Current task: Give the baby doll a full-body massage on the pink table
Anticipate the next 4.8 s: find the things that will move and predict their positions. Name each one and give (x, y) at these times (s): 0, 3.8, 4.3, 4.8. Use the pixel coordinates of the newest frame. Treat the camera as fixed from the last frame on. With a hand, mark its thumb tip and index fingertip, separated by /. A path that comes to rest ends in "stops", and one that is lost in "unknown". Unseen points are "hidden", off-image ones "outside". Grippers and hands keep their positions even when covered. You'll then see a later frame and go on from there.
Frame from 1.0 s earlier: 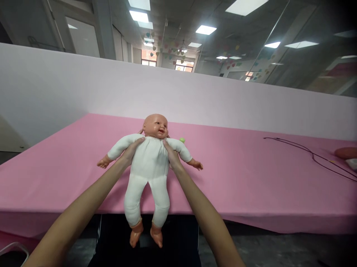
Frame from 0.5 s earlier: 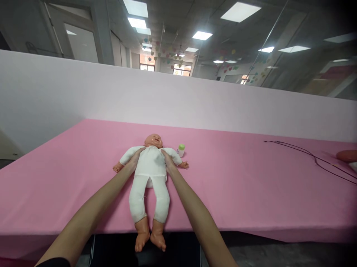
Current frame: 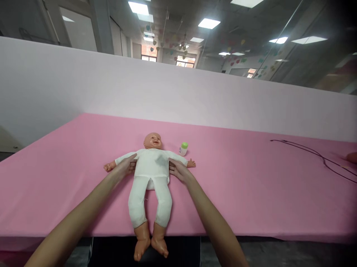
left hand: (135, 159)/(133, 170) (153, 136)/(151, 143) stops
right hand: (168, 157)/(165, 160) (158, 136)/(156, 139) stops

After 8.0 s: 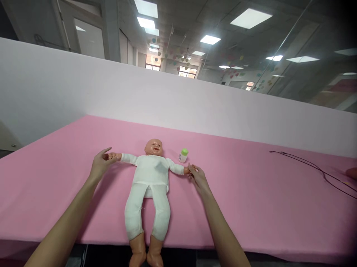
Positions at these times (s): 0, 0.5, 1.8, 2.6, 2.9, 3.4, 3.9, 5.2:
left hand: (119, 158)/(115, 150) (141, 168)/(147, 166) (124, 156)/(122, 157) (123, 156)/(120, 158) (141, 174)/(147, 171) (123, 156)/(122, 158) (137, 166)/(139, 162) (139, 167)/(141, 163)

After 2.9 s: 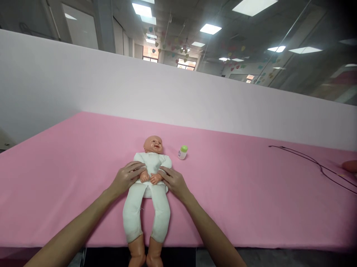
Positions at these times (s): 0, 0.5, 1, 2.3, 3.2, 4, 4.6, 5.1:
left hand: (140, 172)/(145, 170) (121, 154)/(119, 156) (136, 165)/(137, 160) (137, 166)/(140, 162) (113, 155)/(112, 154) (177, 139)/(184, 145) (153, 140)/(171, 140) (155, 156)/(167, 149)
right hand: (163, 176)/(157, 173) (182, 160)/(182, 160) (169, 168)/(168, 163) (168, 171)/(168, 164) unknown

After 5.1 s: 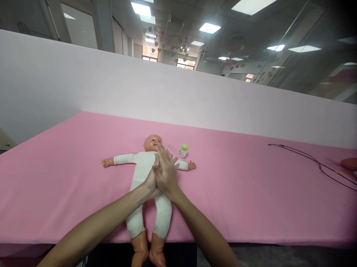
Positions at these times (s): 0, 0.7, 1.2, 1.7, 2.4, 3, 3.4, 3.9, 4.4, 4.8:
left hand: (156, 155)/(168, 148) (133, 158)/(130, 148) (131, 161)/(132, 154) (119, 163)/(110, 161) (136, 142)/(133, 148) (131, 165)/(133, 162) (136, 153)/(136, 150) (137, 150)/(134, 149) (134, 160)/(136, 156) (142, 146)/(139, 150)
right hand: (150, 164)/(156, 144) (171, 162)/(176, 155) (168, 164)/(169, 162) (185, 162)/(191, 166) (171, 150)/(172, 147) (174, 170)/(171, 164) (170, 158)/(169, 153) (168, 154)/(169, 153) (170, 160)/(169, 157) (166, 151)/(169, 155)

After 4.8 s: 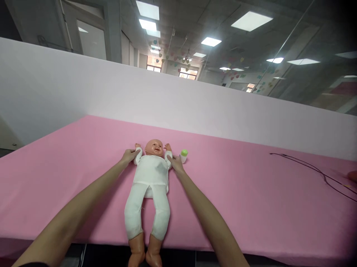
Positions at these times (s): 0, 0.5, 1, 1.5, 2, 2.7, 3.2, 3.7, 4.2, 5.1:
left hand: (144, 150)/(140, 154) (131, 177)/(135, 174) (146, 149)/(140, 155) (128, 180)/(134, 175) (145, 147)/(142, 153) (126, 160)/(122, 153) (119, 158)/(113, 156) (173, 140)/(181, 147) (173, 144)/(183, 147) (157, 178)/(154, 165)
right hand: (166, 155)/(170, 160) (174, 174)/(170, 173) (165, 156)/(170, 160) (173, 174)/(172, 174) (166, 156)/(171, 162) (180, 166)/(181, 161) unknown

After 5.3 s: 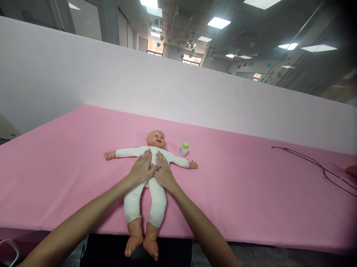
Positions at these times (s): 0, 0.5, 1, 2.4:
left hand: (159, 165)/(153, 152) (148, 180)/(142, 164) (154, 159)/(146, 150) (158, 174)/(156, 161)
right hand: (151, 164)/(156, 153) (154, 177)/(160, 162) (159, 160)/(165, 152) (156, 175)/(159, 161)

